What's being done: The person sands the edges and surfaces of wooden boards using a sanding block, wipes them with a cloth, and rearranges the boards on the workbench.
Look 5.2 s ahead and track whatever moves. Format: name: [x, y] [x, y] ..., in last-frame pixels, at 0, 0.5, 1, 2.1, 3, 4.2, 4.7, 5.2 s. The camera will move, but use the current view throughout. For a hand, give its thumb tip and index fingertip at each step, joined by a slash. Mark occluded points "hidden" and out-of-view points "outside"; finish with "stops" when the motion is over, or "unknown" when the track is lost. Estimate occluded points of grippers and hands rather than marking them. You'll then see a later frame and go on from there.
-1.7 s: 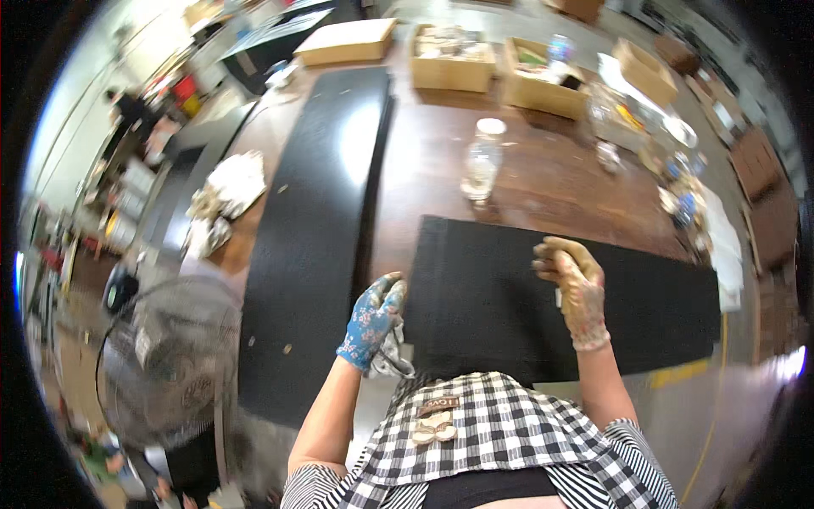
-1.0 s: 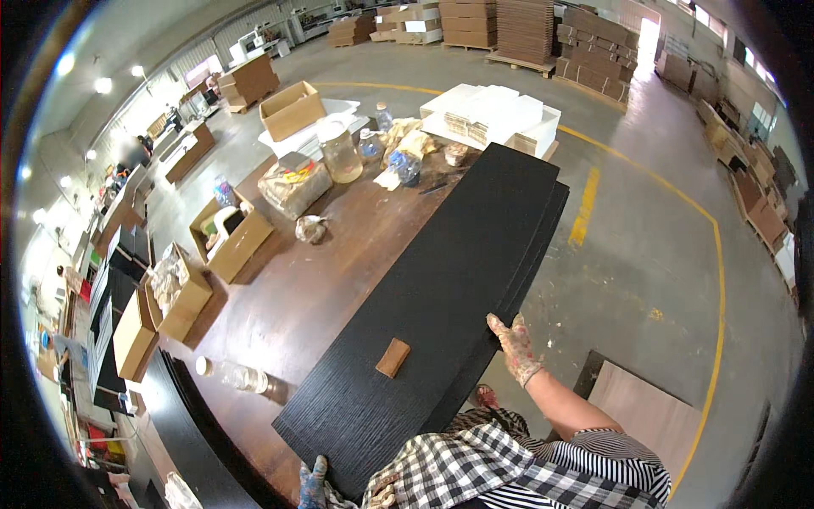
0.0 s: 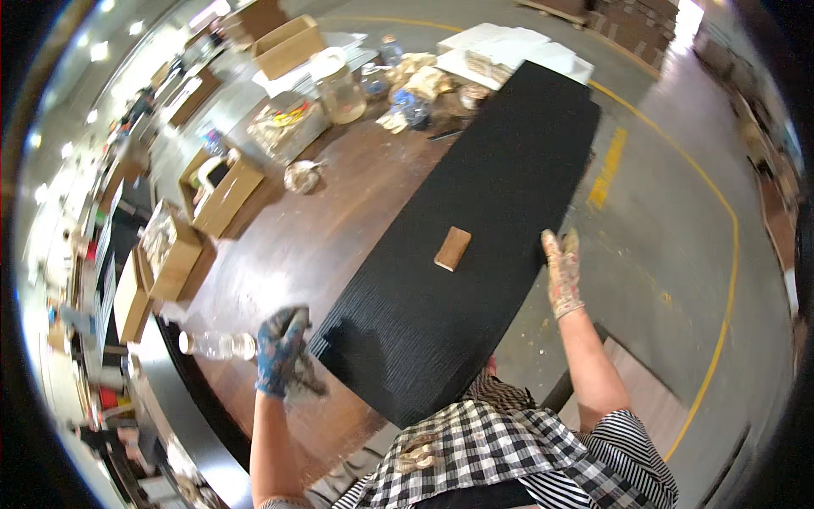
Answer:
stack of black boards: [471, 229] [501, 202] [512, 202] [487, 255] [477, 279] [476, 279] [480, 275] [484, 268]
crumpled gray-white cloth: [303, 369] [399, 231] [420, 222] [358, 330] [307, 363] stops
left hand: [308, 312]/[312, 311] [433, 179]/[420, 170] [473, 179]/[458, 159] [388, 282]/[393, 290] [362, 341]/[363, 319] [365, 368]/[361, 333] [378, 354]/[373, 332] [383, 342]/[375, 323]
right hand: [549, 235]/[572, 232] [530, 258]/[552, 258] [545, 249]/[548, 245] [509, 334]/[524, 324] [482, 408]/[495, 392] [466, 423]/[499, 400] [479, 411]/[496, 399] [480, 402]/[494, 392]

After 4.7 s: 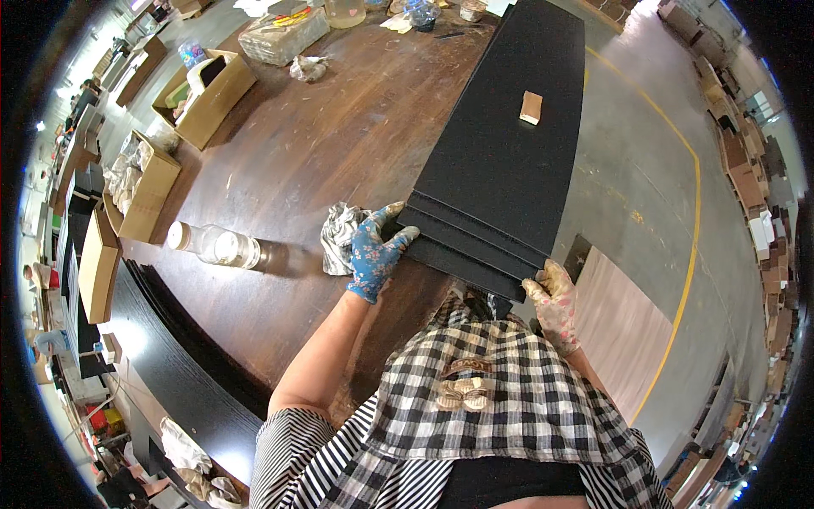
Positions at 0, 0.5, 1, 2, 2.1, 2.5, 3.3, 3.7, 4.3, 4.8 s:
left hand: [413, 229]/[403, 206] [416, 216]/[402, 200] [418, 203]/[403, 195] [404, 230]/[403, 201] [405, 230]/[404, 202] [398, 253]/[401, 222] [413, 247]/[400, 224] [418, 262]/[406, 222] [418, 262]/[406, 219] [419, 251]/[399, 221]
right hand: [526, 281]/[538, 268] [528, 268]/[535, 259] [529, 253]/[535, 255] [527, 266]/[538, 274] [529, 267]/[539, 275] [527, 286]/[536, 295] [521, 289]/[535, 291] [512, 300]/[532, 293] [511, 302]/[525, 289] [503, 292]/[525, 291]

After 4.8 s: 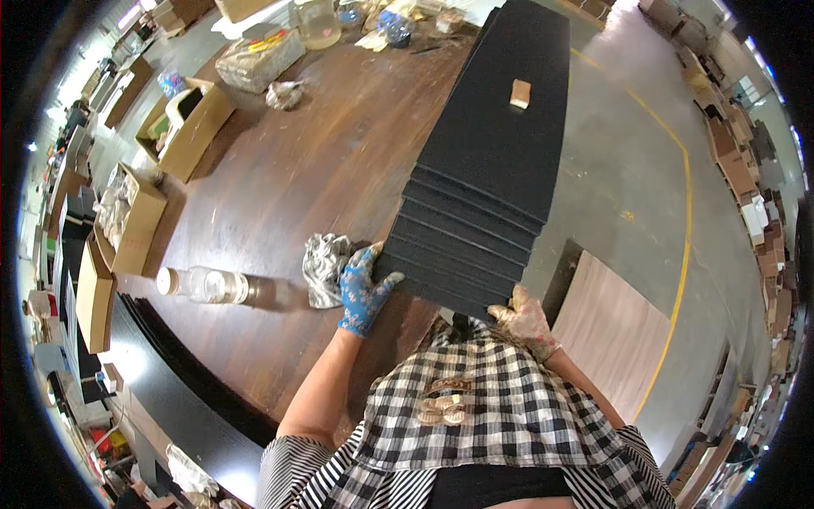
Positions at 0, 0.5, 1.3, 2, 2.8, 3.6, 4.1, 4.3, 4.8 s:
stack of black boards: [496, 140] [485, 121] stops
brown sanding block: [520, 93] [520, 93] [481, 177] [414, 159] [497, 200] [444, 170] [566, 157] [549, 152] [407, 172]
crumpled gray-white cloth: [326, 267] [293, 273] [301, 282] [346, 240] [349, 239] [342, 241] [391, 253] [502, 220] hidden
left hand: [402, 273]/[380, 244] [335, 255]/[325, 242] [304, 289]/[288, 276] [355, 262]/[341, 240] [358, 266]/[344, 241] [365, 258]/[351, 237] [416, 254]/[414, 240] [520, 255]/[517, 227] [534, 212]/[543, 186]
right hand: [489, 308]/[511, 305] [520, 296]/[503, 283] [492, 187]/[483, 154] [431, 194]/[427, 162] [508, 229]/[508, 200] [471, 184]/[465, 158] [567, 158]/[578, 147] [549, 153]/[556, 138] [439, 183]/[421, 173]

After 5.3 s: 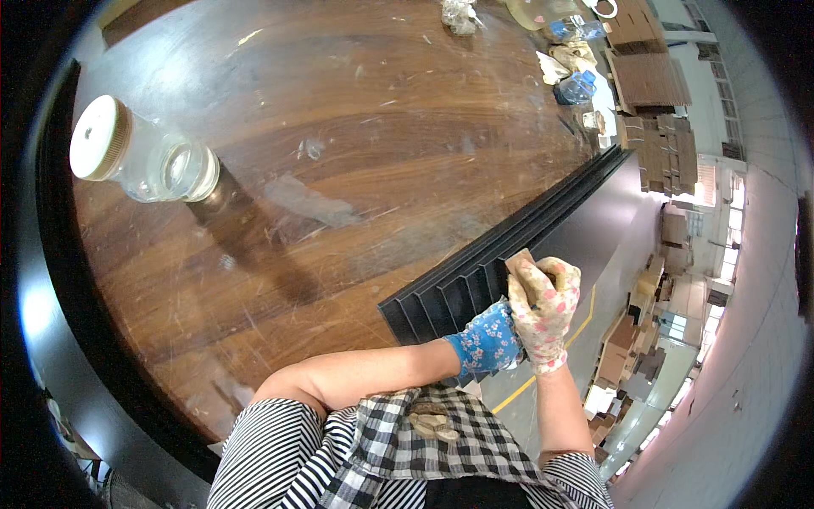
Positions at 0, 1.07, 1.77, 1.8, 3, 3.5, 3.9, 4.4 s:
brown sanding block: [521, 265] [512, 293] [472, 266] [472, 275] [504, 362] [479, 285] [487, 349] [483, 315]
crumpled gray-white cloth: hidden [489, 374] [403, 319] [400, 319] [394, 315] stops
left hand: [532, 342]/[546, 325] [479, 374]/[498, 357] [398, 314]/[402, 300] [396, 312]/[399, 298] [382, 301]/[382, 291] [390, 295]/[391, 284] stops
right hand: [517, 276]/[523, 265] [507, 305]/[522, 291] [460, 280]/[479, 264] [463, 293]/[483, 278] [486, 364]/[503, 356] [467, 303]/[488, 292] [474, 357]/[491, 349] [469, 329]/[491, 321]

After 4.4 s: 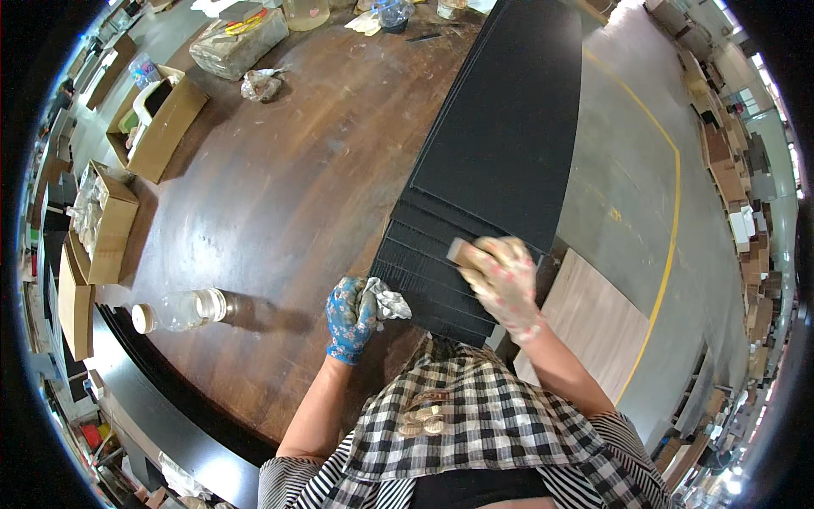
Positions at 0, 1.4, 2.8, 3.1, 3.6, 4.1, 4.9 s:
brown sanding block: [463, 253] [421, 256] [406, 269] [448, 291] [521, 313] [499, 291] [482, 313]
left hand: [368, 293]/[367, 288] [379, 297]/[378, 288] [377, 308]/[375, 300] [373, 310]/[372, 303] [366, 308]/[367, 304] [367, 307]/[366, 302] [373, 304]/[373, 299]
right hand: [466, 274]/[470, 253] [425, 271]/[424, 255] [411, 285]/[409, 268] [448, 302]/[450, 289] [510, 322]/[513, 310] [492, 301]/[498, 290] [476, 325]/[480, 312]

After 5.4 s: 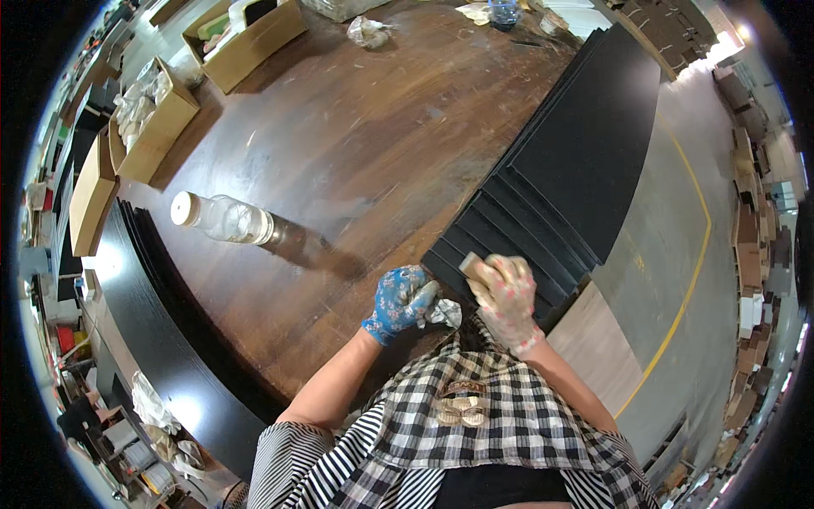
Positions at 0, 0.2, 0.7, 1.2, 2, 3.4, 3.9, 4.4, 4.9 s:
brown sanding block: [476, 268] [448, 242] [454, 252] [511, 312] [468, 279] [533, 316] [525, 223] [457, 288] [449, 303]
crumpled gray-white cloth: [441, 312] [442, 311] [437, 310] [437, 313] [440, 314] [427, 318] [442, 333] [472, 370] [510, 337]
left hand: [431, 290]/[431, 293] [435, 290]/[435, 292] [429, 287]/[427, 291] [426, 288]/[427, 293] [431, 292]/[431, 295] [402, 306]/[407, 311] [415, 327]/[423, 329] [449, 386]/[457, 373] [490, 356]/[494, 345]
right hand: [469, 284]/[475, 268] [451, 262]/[456, 243] [456, 270]/[461, 253] [502, 322]/[511, 311] [463, 295]/[470, 280] [541, 324]/[539, 309] [537, 233]/[533, 213] [475, 288]/[466, 287] [466, 312]/[458, 307]

